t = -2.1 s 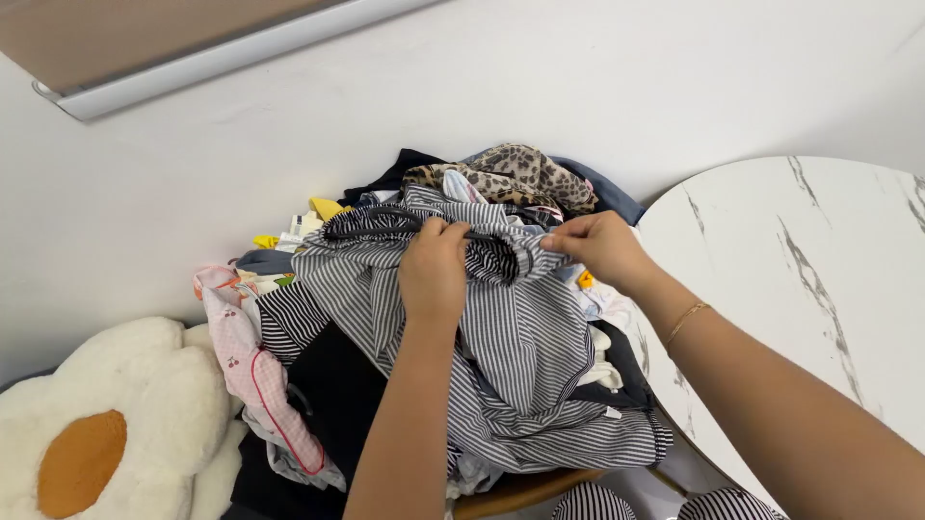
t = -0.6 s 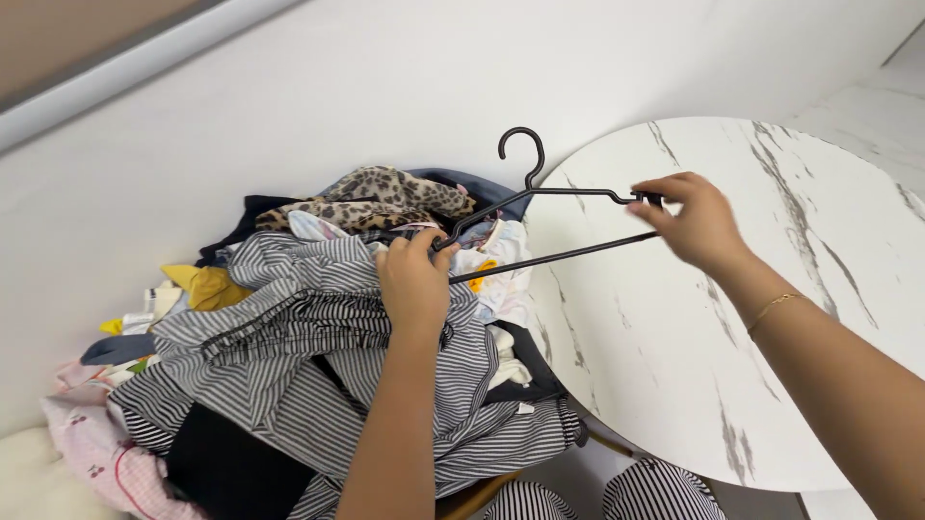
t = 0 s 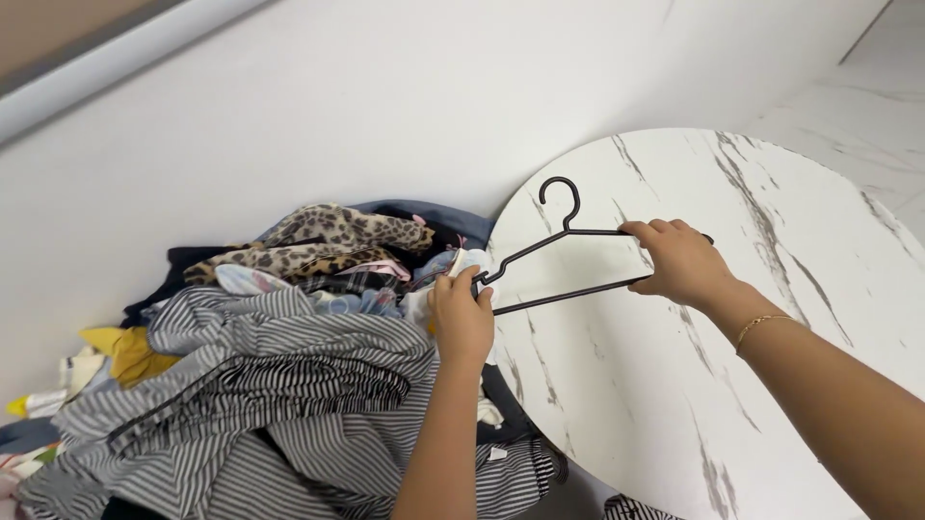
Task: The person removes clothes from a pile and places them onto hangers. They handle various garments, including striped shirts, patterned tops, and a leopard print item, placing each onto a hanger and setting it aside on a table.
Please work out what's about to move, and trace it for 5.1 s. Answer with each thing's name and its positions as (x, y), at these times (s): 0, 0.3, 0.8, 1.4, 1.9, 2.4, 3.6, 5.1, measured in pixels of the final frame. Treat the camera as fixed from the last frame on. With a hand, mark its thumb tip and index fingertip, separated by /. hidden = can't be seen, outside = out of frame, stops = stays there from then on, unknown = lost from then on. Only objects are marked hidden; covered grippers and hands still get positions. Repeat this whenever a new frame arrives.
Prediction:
black plastic hanger: (578, 263) (595, 232) (593, 192) (574, 190) stops
gray striped garment with gathered waistband: (275, 390) (275, 390) (275, 390) (275, 390) (276, 399) (309, 425) (488, 399) (457, 413)
cream garment: (473, 396) (473, 396) (473, 396) (473, 396) (473, 396) (473, 396) (473, 396) (346, 423)
left hand: (490, 292)/(477, 269) (507, 288)/(478, 249) (534, 300)/(499, 260) (531, 298)/(505, 259) (370, 316)/(369, 280) (347, 335)/(304, 302) (544, 431)/(488, 328) (372, 338)/(273, 322)
right hand: (636, 291)/(624, 229) (647, 273)/(636, 212) (650, 233)/(643, 185) (633, 233)/(620, 197) (430, 294)/(425, 279) (365, 312)/(366, 299) (534, 244)/(520, 229) (493, 319)/(493, 291)

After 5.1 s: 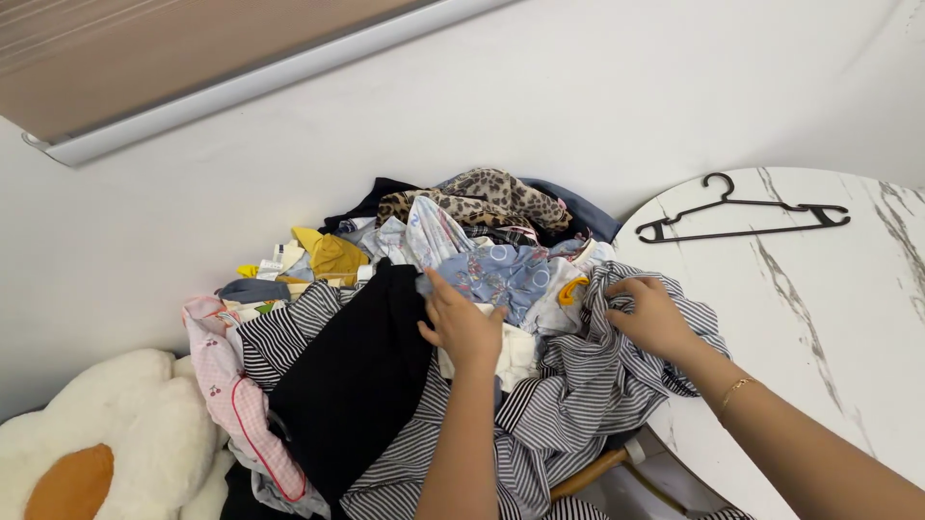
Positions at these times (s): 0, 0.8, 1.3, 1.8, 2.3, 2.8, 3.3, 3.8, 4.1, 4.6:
bright blue hanger: hidden hidden hidden hidden (371, 376) (491, 325) (500, 280) (523, 316) (513, 240) (611, 242)
gray striped garment with gathered waistband: (607, 368) (620, 331) stops
black-and-white striped shirt: (286, 329) (286, 329) (286, 329) (286, 329) (405, 332) (517, 305) (497, 322) (513, 363) (514, 357) (536, 348)
black garment: (351, 378) (351, 378) (351, 378) (341, 373) (427, 414) (575, 370) (658, 387) stops
cream garment: (506, 354) (536, 360) (518, 382) (464, 372) stops
blue patterned garment: (494, 277) (586, 309) (566, 340) (603, 388) hidden hidden hidden hidden hidden hidden
left hand: (500, 306)/(427, 270) (538, 312)/(508, 303) (525, 336)/(523, 340) (402, 333)/(367, 313) (539, 333)/(523, 306) (504, 362)/(487, 362) (483, 314)/(471, 315) (477, 329)/(467, 326) (469, 296)/(462, 293) (447, 279)/(443, 295)
right hand: (609, 318)/(612, 294) (559, 344)/(551, 320) (566, 303)/(578, 279) (537, 299)/(532, 269) (544, 283)/(543, 273) (626, 268)/(630, 229) (577, 291)/(575, 243) (653, 233)/(650, 233) (654, 200)/(607, 214) (643, 244)/(624, 229)

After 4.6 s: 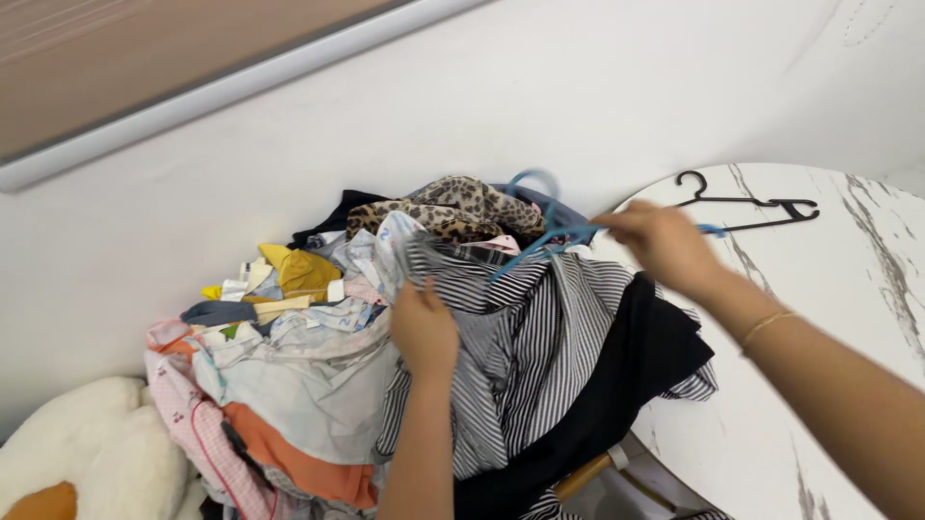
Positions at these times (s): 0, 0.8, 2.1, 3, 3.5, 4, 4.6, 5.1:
bright blue hanger: (585, 234) (672, 203) stops
green plastic hanger: hidden hidden hidden hidden (490, 257) (431, 298) (421, 313) (448, 297)
black-and-white striped shirt: (520, 339) (497, 314) (488, 380) (512, 380) stops
cream garment: (454, 351) (454, 351) (454, 351) (537, 282) (534, 283) (538, 276) stops
blue patterned garment: hidden hidden (557, 300) hidden hidden (579, 286) stops
pale blue cartoon-print garment: (390, 253) (390, 253) (390, 253) (390, 253) (421, 258) (372, 294) (366, 301) (357, 317)
left hand: (431, 280)/(427, 296) (570, 285)/(545, 273) (554, 353)/(544, 346) (554, 314)/(547, 306) (436, 254)/(425, 252) (329, 291)/(322, 284) (378, 328)/(363, 327) (252, 354)/(250, 356)
right hand: (615, 237)/(596, 223) (701, 212)/(695, 210) (571, 313)/(578, 306) (554, 296)/(554, 281) (562, 292)/(557, 271) (455, 283)/(446, 286) (435, 290)/(456, 303) (461, 280)/(489, 298)

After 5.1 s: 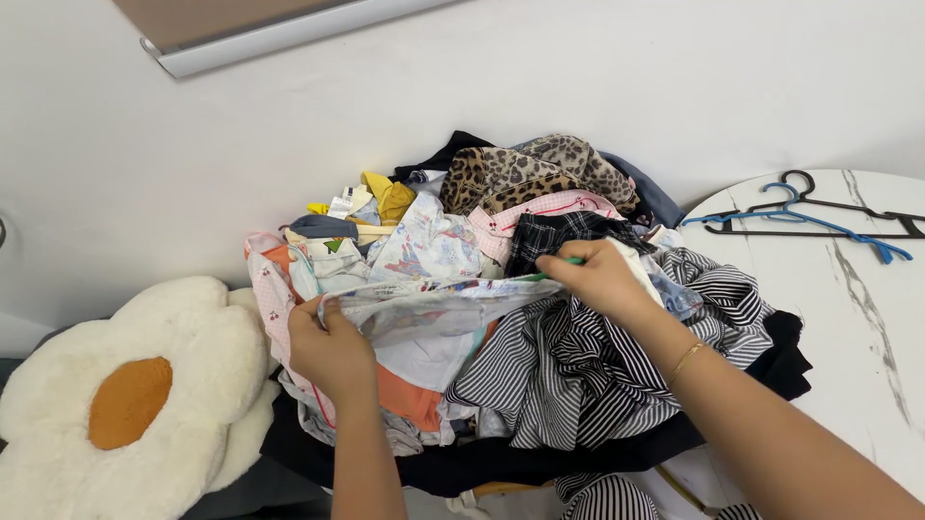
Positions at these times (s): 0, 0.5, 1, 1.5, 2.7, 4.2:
green plastic hanger: (520, 279) (491, 292) (443, 291) (417, 223) (791, 209) (807, 208)
cream garment: (633, 267) (633, 267) (633, 267) (633, 267) (633, 267) (597, 292)
black plaid garment: (564, 234) (564, 234) (564, 234) (564, 234) (564, 234) (550, 255)
left hand: (330, 299)/(327, 299) (364, 294)/(356, 269) (354, 320)/(362, 287) (470, 290)/(452, 242) (686, 294)/(686, 278) (611, 337)/(609, 333)
right hand: (543, 263)/(569, 287) (515, 286)/(533, 291) (523, 269)/(536, 276) (519, 197)/(557, 233) (820, 233)/(821, 231) (581, 280)/(583, 256)

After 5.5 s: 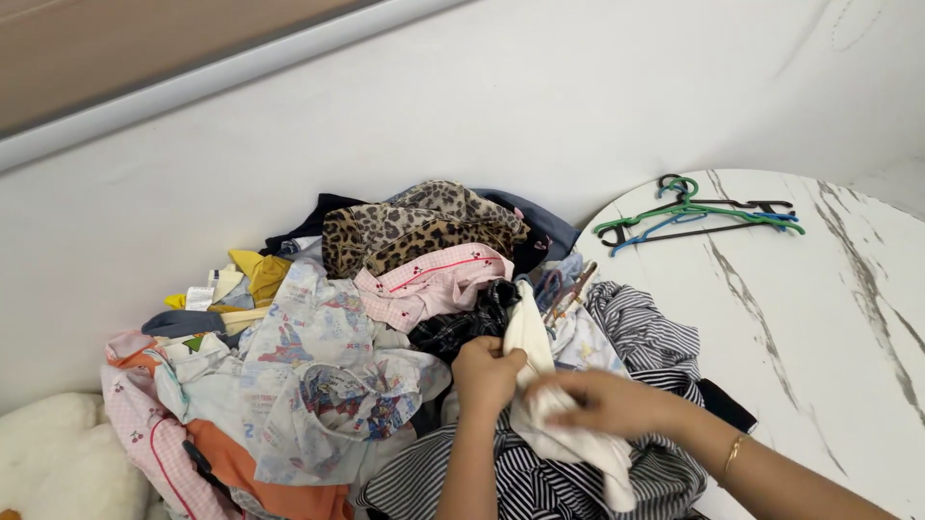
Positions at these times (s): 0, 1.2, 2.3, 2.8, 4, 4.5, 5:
small teal hanger: hidden (506, 331) hidden (449, 451) (571, 327) (724, 295) (734, 323)
cream garment: (549, 397) (445, 358) (429, 323) stops
blue patterned garment: hidden (545, 389) (536, 428) (530, 425) (532, 425) (541, 424) (515, 418)
left hand: (519, 351)/(507, 346) (525, 386)/(516, 346) (501, 348)/(495, 340) (512, 367)/(527, 377) (488, 373)/(493, 381) (500, 343)/(491, 321) (526, 312)/(520, 309)
right hand: (558, 411)/(535, 385) (545, 380)/(532, 364) (534, 417)/(509, 369) (544, 361)/(529, 302) (612, 274)/(608, 257) (805, 319)/(801, 323) (667, 310)/(676, 296)

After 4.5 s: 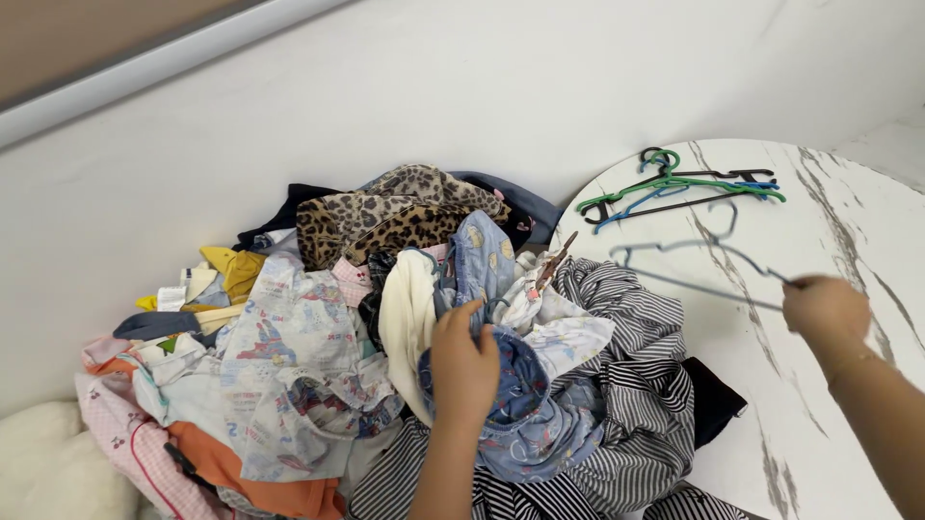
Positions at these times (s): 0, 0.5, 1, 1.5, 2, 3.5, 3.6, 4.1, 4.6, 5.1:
small teal hanger: (708, 267) (717, 296) (716, 278) stops
small brown hanger: (554, 264) (554, 264) (522, 257) (640, 177) (705, 287) (719, 287) stops
small teal hanger: hidden hidden hidden hidden hidden (393, 278) (362, 230) (555, 254) (721, 262) (693, 298)
blue patterned garment: (528, 404) (502, 401) stops
white printed baby garment: (552, 321) (552, 321) (526, 304) (562, 306) (562, 309) (533, 285) (525, 287) (551, 267) stops
left hand: (485, 328)/(475, 305) (511, 294)/(506, 292) (464, 312)/(464, 302) (541, 312)/(522, 289) (540, 333)/(531, 301) (379, 299)/(371, 306) (372, 272)/(366, 281) (496, 249)/(528, 253) (622, 316)/(610, 297) (651, 311)/(654, 279)
right hand: (788, 286)/(785, 290) (653, 285)/(662, 270) (559, 246)/(551, 241) (624, 203)/(616, 207) (734, 285)/(732, 284) (593, 262)/(587, 261) (564, 286)/(555, 265) (597, 278)/(594, 260) (743, 286)/(740, 280) (726, 308)/(730, 296)

